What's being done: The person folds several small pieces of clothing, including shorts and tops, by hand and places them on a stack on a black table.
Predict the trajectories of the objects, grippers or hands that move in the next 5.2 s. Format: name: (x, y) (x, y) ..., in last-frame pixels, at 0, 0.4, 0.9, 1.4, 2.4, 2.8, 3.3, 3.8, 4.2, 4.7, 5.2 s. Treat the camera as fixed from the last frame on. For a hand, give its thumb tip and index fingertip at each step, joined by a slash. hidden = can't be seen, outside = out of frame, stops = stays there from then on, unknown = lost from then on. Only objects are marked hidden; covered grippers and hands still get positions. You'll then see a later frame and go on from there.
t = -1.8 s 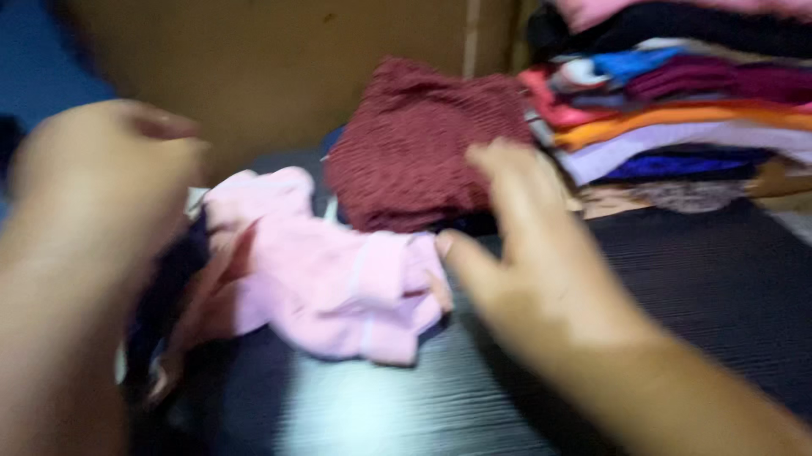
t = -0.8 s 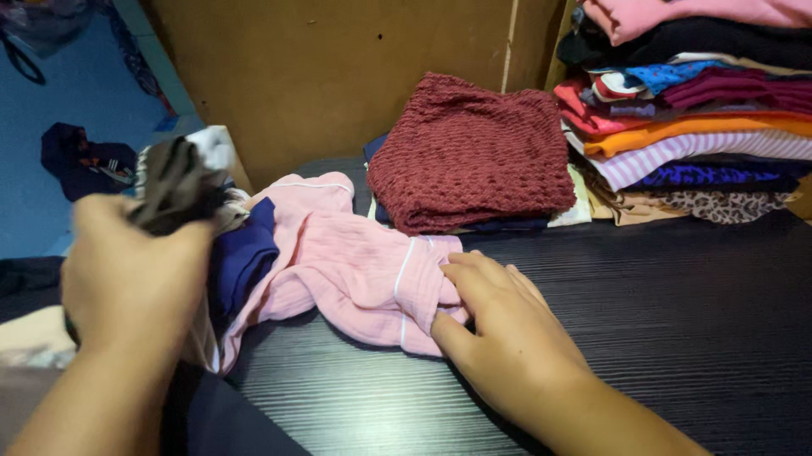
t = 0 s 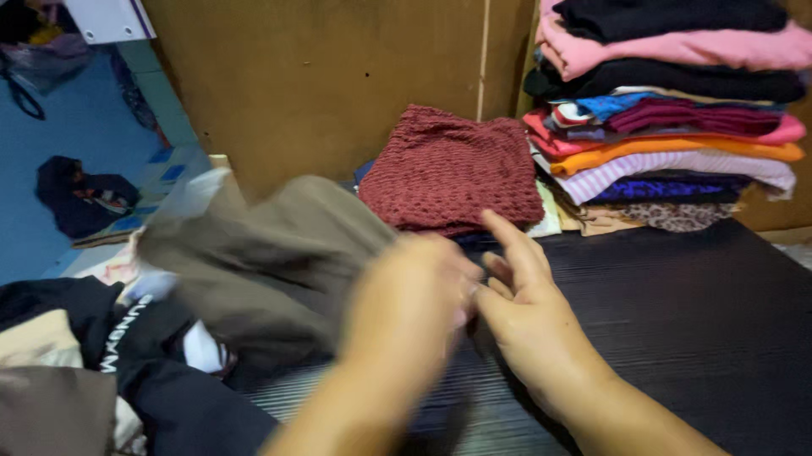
brown shorts with white trim: (279, 272) (471, 366) (671, 438) (553, 347) (552, 299) (503, 213) (511, 449) (478, 339) (554, 402) (663, 395) (757, 377)
left hand: (455, 285)/(459, 281) (596, 219)/(582, 245) (548, 230)/(601, 176) (204, 246)/(276, 208) (220, 200)/(218, 236) (10, 33)/(116, 3) (568, 117)/(537, 204) (381, 51)/(386, 65) (403, 270)/(420, 264) (442, 238)/(463, 267) (459, 243)/(477, 264)
right hand: (476, 286)/(482, 220) (525, 338)/(501, 297) (698, 297)/(680, 283) outside outside outside (680, 188)/(637, 171) (690, 343)/(570, 306) (705, 257)/(645, 263) outside/(783, 194) outside

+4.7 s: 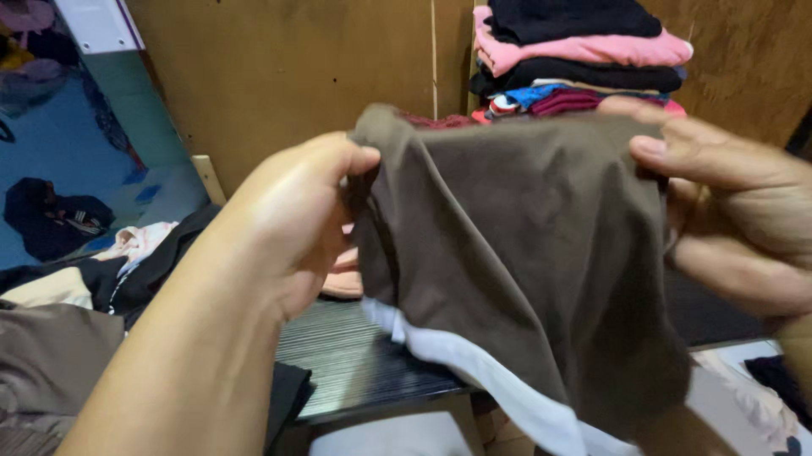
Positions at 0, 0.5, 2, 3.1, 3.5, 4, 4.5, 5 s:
brown shorts with white trim: (527, 260) (573, 234) (528, 255) (555, 259) (534, 284) (529, 280) (545, 281) (546, 279)
left hand: (373, 156)/(388, 177) (387, 165)/(404, 187) (410, 286)/(434, 246) (474, 188)/(449, 189) (442, 237)/(422, 232) (573, 210)/(553, 225) (529, 225)/(520, 232) (513, 212)/(514, 225)
right hand: (636, 156)/(594, 129) (686, 87)/(663, 43) (646, 304)/(637, 300) (622, 259)/(611, 237) (583, 287)/(574, 267) (593, 290)/(588, 227) (650, 279)/(680, 286) (548, 251)/(555, 236)

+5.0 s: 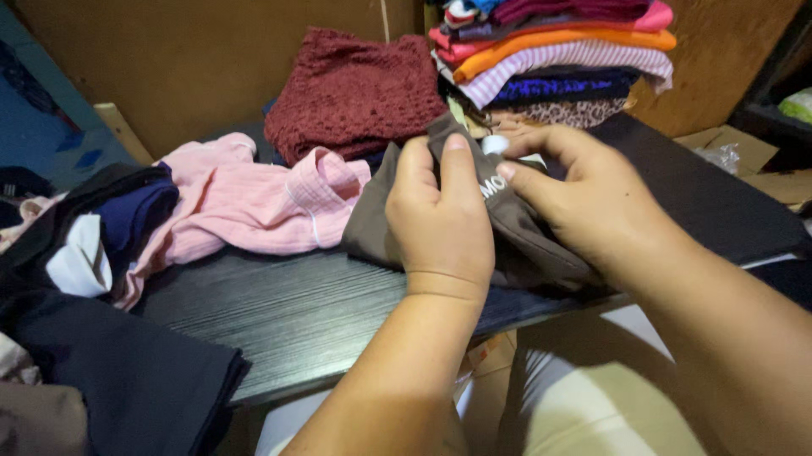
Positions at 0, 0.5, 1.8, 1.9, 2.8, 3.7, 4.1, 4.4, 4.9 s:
brown shorts with white trim: (497, 218) (495, 229) (605, 174) (625, 162) (803, 86) stops
black shorts with white trim: (76, 215) (76, 215) (76, 215) (76, 215) (76, 215) (374, 254) (417, 231) (419, 122) (307, 56)
left hand: (455, 135)/(460, 152) (469, 134)/(454, 137) (444, 213)/(458, 207) (449, 216)/(464, 210) (329, 193)/(340, 180) (428, 108)/(416, 136) (370, 170)/(391, 133) (183, 130)/(202, 102) outside
right hand: (507, 181)/(516, 162) (525, 203)/(490, 198) (526, 223)/(529, 182) (555, 212)/(555, 171) (375, 219)/(397, 113) (427, 199)/(398, 133) (508, 172)/(477, 144) (640, 7)/outside outside

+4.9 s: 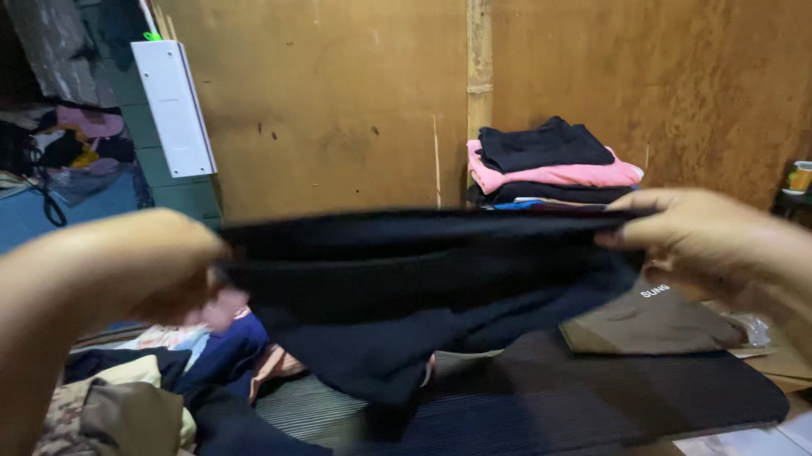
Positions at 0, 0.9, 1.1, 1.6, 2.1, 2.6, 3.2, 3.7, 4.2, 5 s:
black shorts with white trim: (425, 291) (449, 319) (429, 312) (416, 330) (417, 338) (461, 412) outside (463, 425) (446, 391) (400, 435)
left hand: (229, 266)/(237, 272) (162, 226)/(177, 195) (162, 175)/(179, 184) (210, 183)/(217, 212) (200, 188)/(222, 187) (293, 280)/(301, 297) (450, 287)/(470, 316) (429, 306)/(442, 323) (352, 269)/(390, 279) (276, 303)/(341, 323)
right hand: (609, 244)/(602, 231) (636, 154)/(622, 181) (663, 138)/(638, 184) (641, 196)/(625, 197) (668, 190)/(657, 200) (598, 263)/(589, 271) (461, 318)/(431, 310) (535, 329)/(524, 292) (570, 341)/(543, 330) (528, 343)/(499, 348)

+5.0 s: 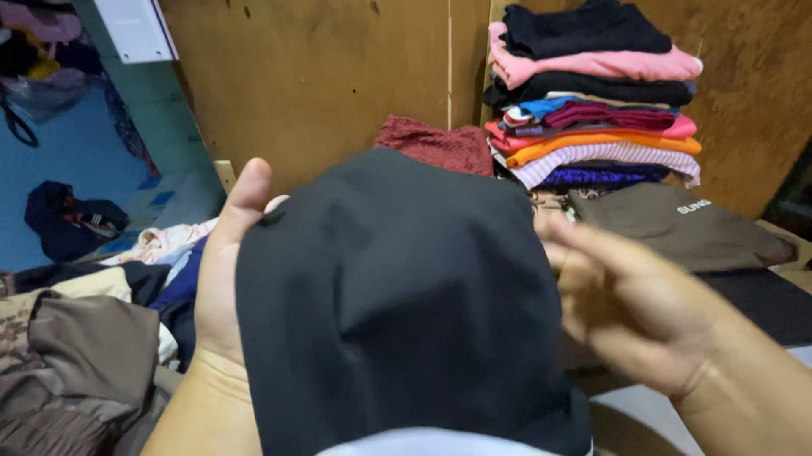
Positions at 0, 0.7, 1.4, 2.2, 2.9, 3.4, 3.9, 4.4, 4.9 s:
black shorts with white trim: (406, 310) (447, 263) (444, 275) (434, 320) (427, 296) (414, 303) (428, 293) (418, 304) (419, 315)
left hand: (254, 163)/(337, 185) (344, 236)/(363, 213) (385, 276)/(388, 258) (324, 247)/(333, 256) (318, 258)/(328, 234) (311, 262)/(318, 237) (313, 269)/(320, 239) (312, 273)/(319, 241) (298, 274)/(318, 239)
right hand: (552, 219)/(515, 227) (663, 208)/(606, 237) (555, 288)/(552, 227) (563, 219)/(552, 216) (554, 195)/(545, 198) (523, 305)/(509, 284) (557, 202)/(558, 192) (487, 295)/(507, 248) (549, 261)/(536, 240)

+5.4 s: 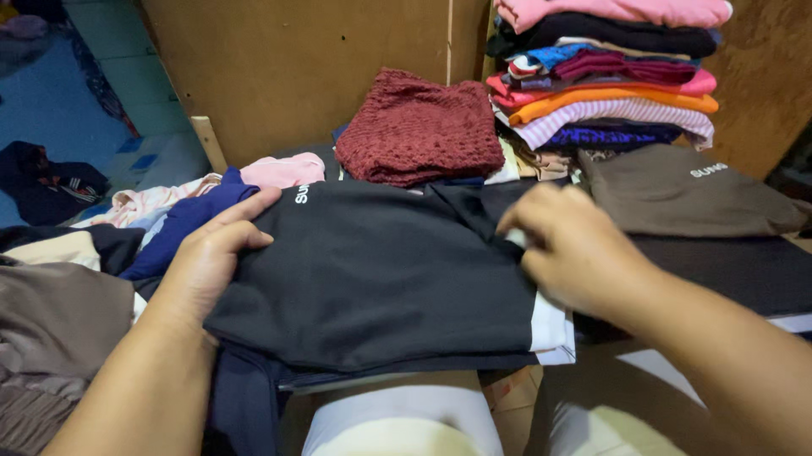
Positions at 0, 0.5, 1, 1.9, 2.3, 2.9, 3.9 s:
black shorts with white trim: (387, 276) (372, 260) (481, 250) (540, 240) (555, 245) (548, 214) (642, 168)
left hand: (259, 240)/(278, 198) (263, 174)/(290, 129) (563, 295)/(549, 209) (568, 260)/(502, 235) (497, 217)/(456, 203) (452, 162)/(459, 184) (585, 149)/(552, 161)
right hand: (535, 253)/(508, 238) (496, 273)/(487, 260) (551, 207)/(547, 174) (571, 255)/(566, 251) (591, 285)/(588, 238) (599, 205)/(567, 231) (676, 177)/(701, 179)

